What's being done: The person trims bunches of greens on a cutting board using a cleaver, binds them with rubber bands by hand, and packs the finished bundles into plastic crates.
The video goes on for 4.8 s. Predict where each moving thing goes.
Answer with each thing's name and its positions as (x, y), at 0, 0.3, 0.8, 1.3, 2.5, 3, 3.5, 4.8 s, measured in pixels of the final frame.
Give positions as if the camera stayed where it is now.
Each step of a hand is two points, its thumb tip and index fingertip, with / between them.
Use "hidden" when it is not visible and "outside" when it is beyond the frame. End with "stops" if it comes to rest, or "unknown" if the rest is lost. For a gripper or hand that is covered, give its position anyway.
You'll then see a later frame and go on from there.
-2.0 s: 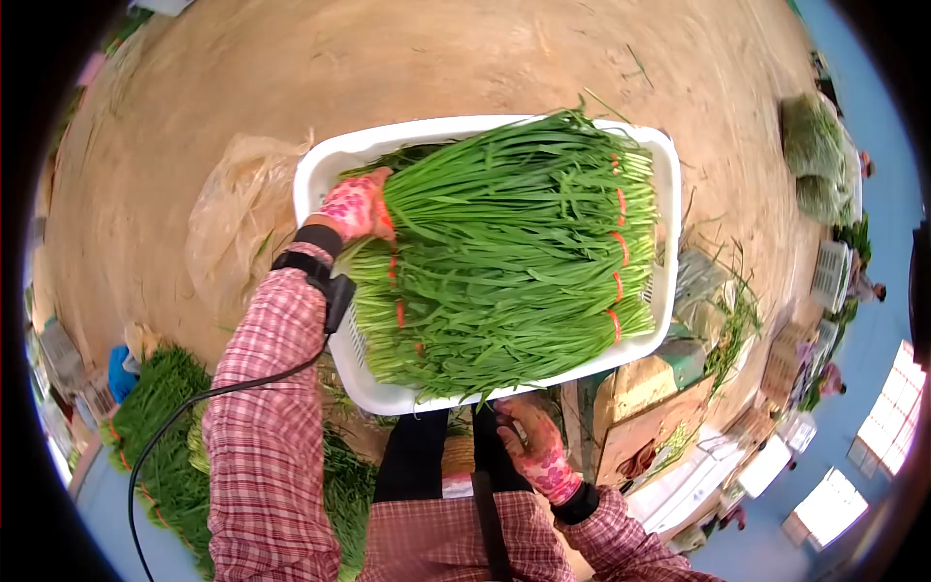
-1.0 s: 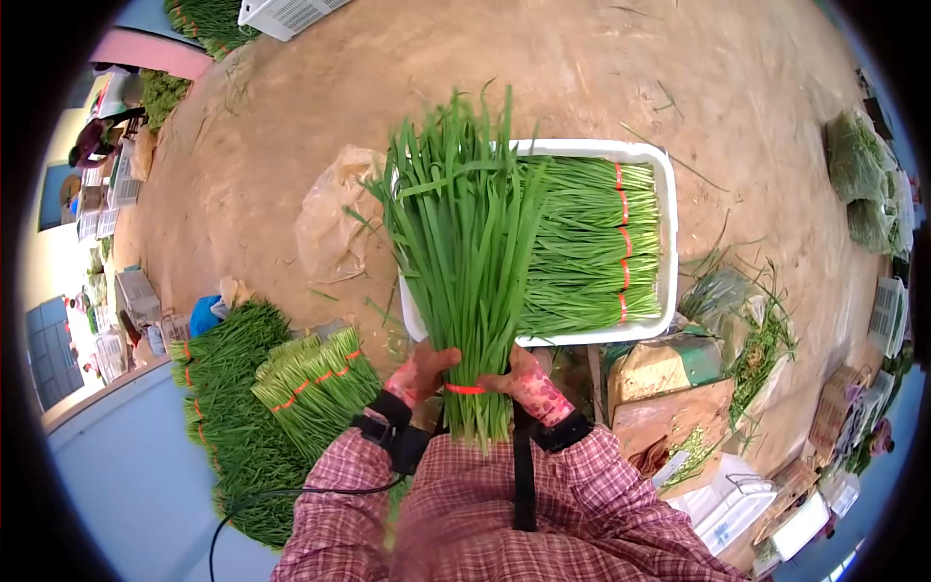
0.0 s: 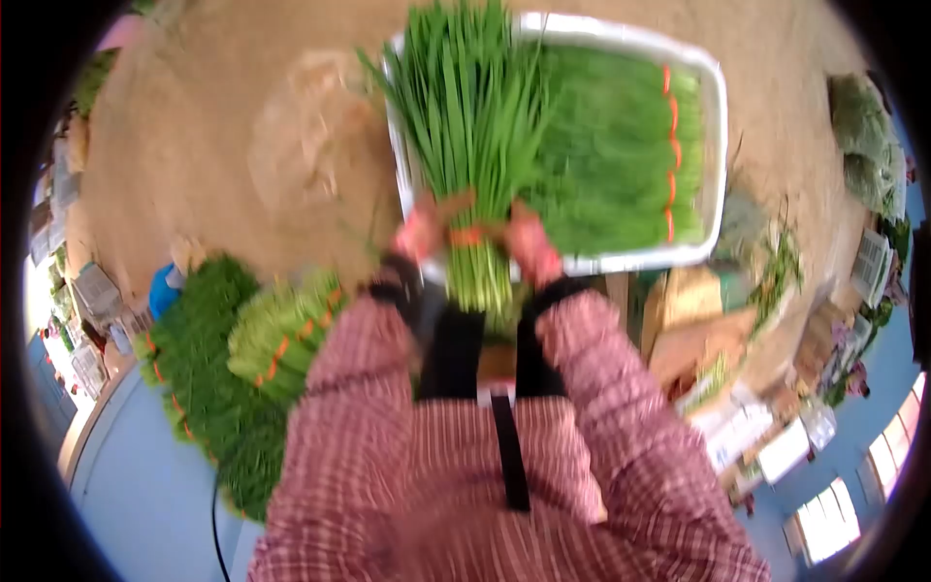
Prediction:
banded bunch of green chives: (468, 153) (465, 163) (458, 149) (500, 171) (495, 287) (386, 289) (350, 284) (305, 365)
left hand: (461, 202)/(462, 180) (445, 213)/(465, 176) (461, 196)/(459, 190) (482, 190)/(504, 184) (473, 323)/(503, 308) (384, 326)/(395, 301) (357, 313)/(367, 293) (303, 386)/(297, 358)
right hand: (479, 227)/(491, 199) (465, 215)/(500, 194) (468, 228)/(494, 205) (556, 312)/(582, 252) (681, 361)/(682, 355) (526, 350)/(525, 341) (450, 309)/(450, 306) (516, 375)/(514, 361)

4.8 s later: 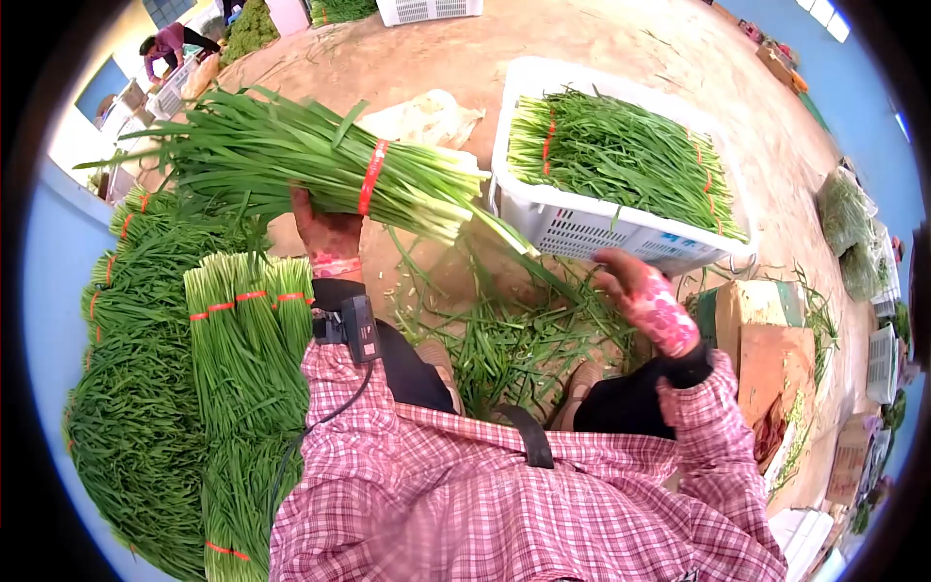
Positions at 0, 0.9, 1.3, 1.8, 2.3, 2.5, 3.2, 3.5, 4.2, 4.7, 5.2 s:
banded bunch of green chives: (320, 163) (336, 165) (327, 163) (357, 147) (377, 158) (377, 155) (389, 173) (393, 174) (378, 167) (376, 175) (434, 205)
left hand: (293, 184)/(317, 159) (305, 180)/(327, 155) (302, 187)/(322, 158) (357, 189)/(382, 162) (366, 186)/(388, 159) (373, 177)/(396, 152) (355, 168)/(379, 153) (353, 171)/(381, 157) (338, 169)/(371, 143) (371, 175)/(398, 157) (376, 181)/(428, 166)
right hand: (605, 284)/(601, 263) (544, 214)/(535, 206) (558, 208)/(553, 196) (422, 146)/(425, 129) (477, 199)/(486, 196) (475, 191)/(478, 186) (568, 227)/(570, 217) (520, 224)/(533, 206) (569, 221)/(587, 194) (492, 229)/(492, 222) (548, 253)/(584, 182)

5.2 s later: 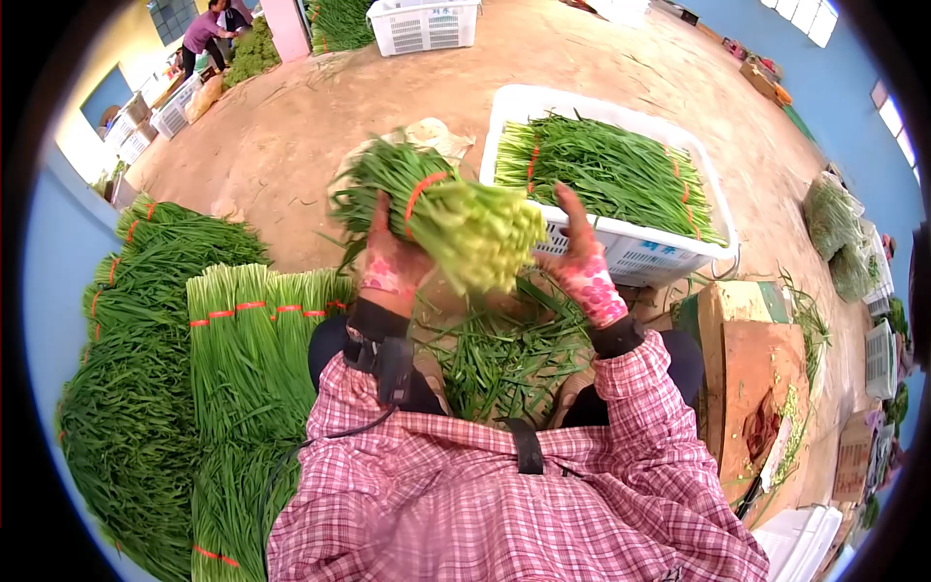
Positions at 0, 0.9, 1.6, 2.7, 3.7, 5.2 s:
banded bunch of green chives: (429, 211) (489, 252) (497, 298) (508, 293) (506, 288) (751, 308)
black-handled cleaver: (772, 463) (772, 463) hidden hidden hidden (817, 463)
left hand: (379, 188)/(425, 177) (508, 291)/(480, 218) (506, 308)/(490, 260) (515, 301)/(498, 257) (513, 291)/(496, 246) (764, 355)/(796, 332)
right hand: (531, 252)/(560, 188) (492, 280)/(516, 192) (623, 141)/(606, 144) (560, 217)/(558, 213) (522, 206)/(514, 189) (762, 491)/(777, 484)

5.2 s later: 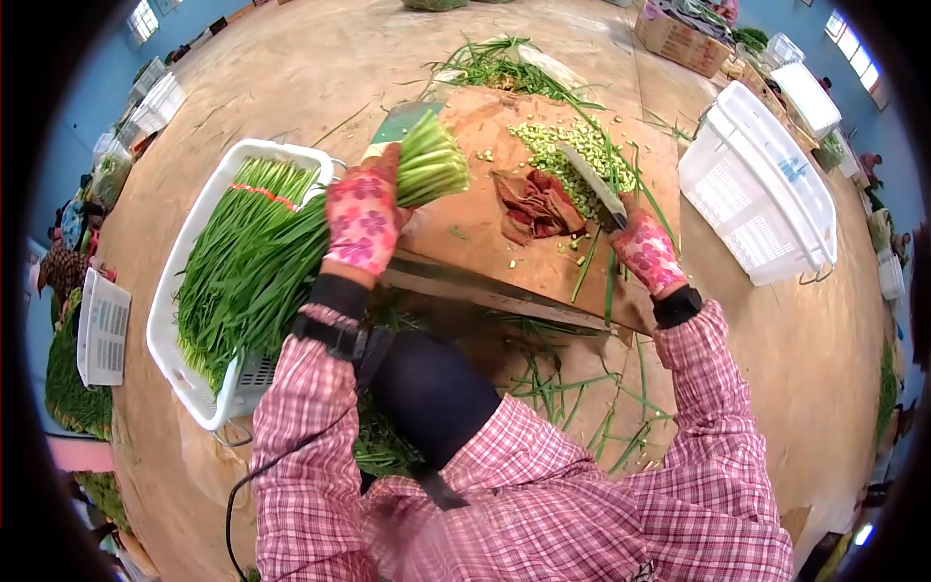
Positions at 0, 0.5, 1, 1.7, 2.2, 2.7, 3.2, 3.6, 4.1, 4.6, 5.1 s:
banded bunch of green chives: (327, 226) (356, 226) (358, 231) (360, 228) (343, 217) (391, 210) (421, 198) (359, 209) (346, 215) (344, 229) (322, 237)
black-handled cleaver: (594, 183) (518, 176) (502, 185) (495, 181) (506, 159) (452, 162) (450, 146) (466, 157) (560, 169) (572, 186) (574, 195)
left hand: (407, 205)/(393, 146) (459, 220)/(444, 170) (453, 209)/(441, 181) (454, 213)/(443, 180) (450, 203)/(439, 171) (442, 202)/(441, 175) (437, 203)/(447, 170) (443, 210)/(436, 159) (464, 219)/(448, 169) (449, 214)/(439, 170) (406, 204)/(381, 156)
right hand: (618, 231)/(624, 202) (535, 227)/(538, 217) (509, 231)/(516, 236) (492, 216)/(503, 234) (501, 189)/(519, 209) (468, 212)/(475, 206) (479, 196)/(483, 195) (487, 199)/(490, 200) (566, 210)/(584, 221) (507, 201)/(510, 177) (484, 252)/(495, 212)

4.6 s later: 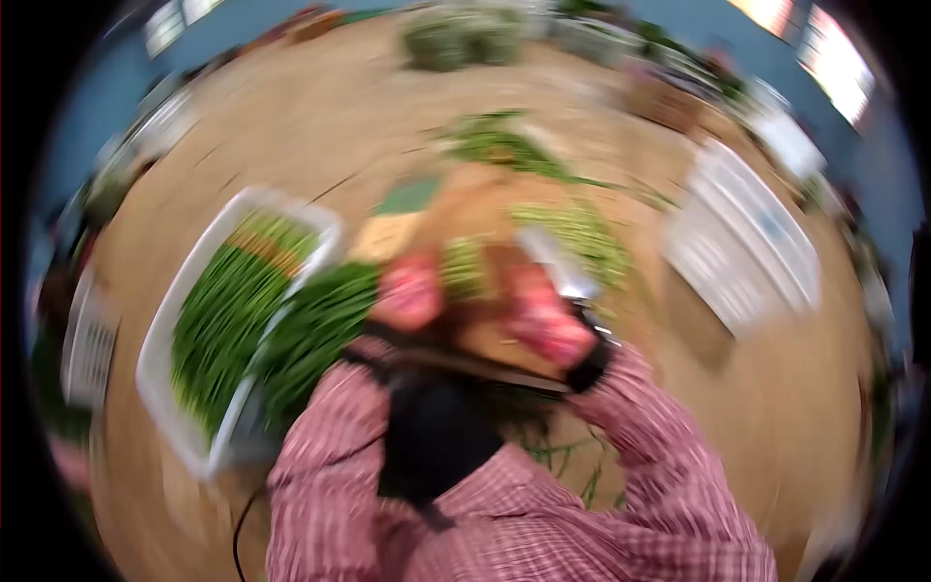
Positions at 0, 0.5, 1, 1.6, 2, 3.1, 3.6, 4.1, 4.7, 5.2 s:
banded bunch of green chives: (349, 306) (329, 313) (267, 403) (287, 451) (286, 445) (435, 285) (386, 303) (394, 311) (395, 302) (383, 296)
left hand: (448, 297)/(439, 254) (410, 288)/(387, 240) (246, 391)/(213, 325) (264, 448)/(256, 406) (248, 432)/(250, 395) (457, 276)/(432, 225) (478, 290)/(461, 239) (478, 297)/(462, 251) (478, 298)/(469, 247) (479, 295)/(465, 256)
right hand: (502, 287)/(505, 265) (482, 336)/(492, 300) (259, 415)/(248, 344) (251, 409)/(254, 351) (294, 418)/(292, 365) (487, 263)/(488, 264) (488, 287)/(502, 282) (478, 243)/(485, 225) (479, 287)/(486, 285) (494, 295)/(488, 277)

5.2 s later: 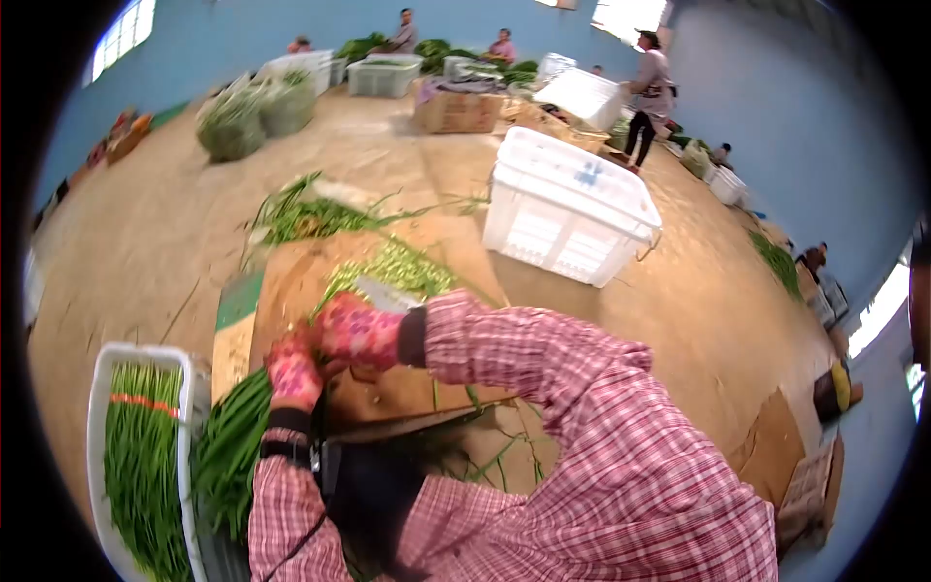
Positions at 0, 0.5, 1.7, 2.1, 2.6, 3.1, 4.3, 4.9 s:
banded bunch of green chives: (255, 400) (255, 405) (267, 387) (254, 401) (287, 387) (287, 391) (189, 548) (185, 579)
left hand: (335, 364)/(308, 334) (319, 341)/(313, 335) (321, 346)/(314, 339) (316, 340)/(311, 335) (215, 455)/(206, 436) (277, 560)/(268, 538) (192, 564)/(190, 537) outside
right hand: (342, 358)/(331, 345) (335, 342)/(332, 330) (337, 353)/(344, 354) (333, 347)/(342, 348) (321, 356)/(292, 334) (357, 377)/(361, 379) (230, 566)/(229, 562) outside

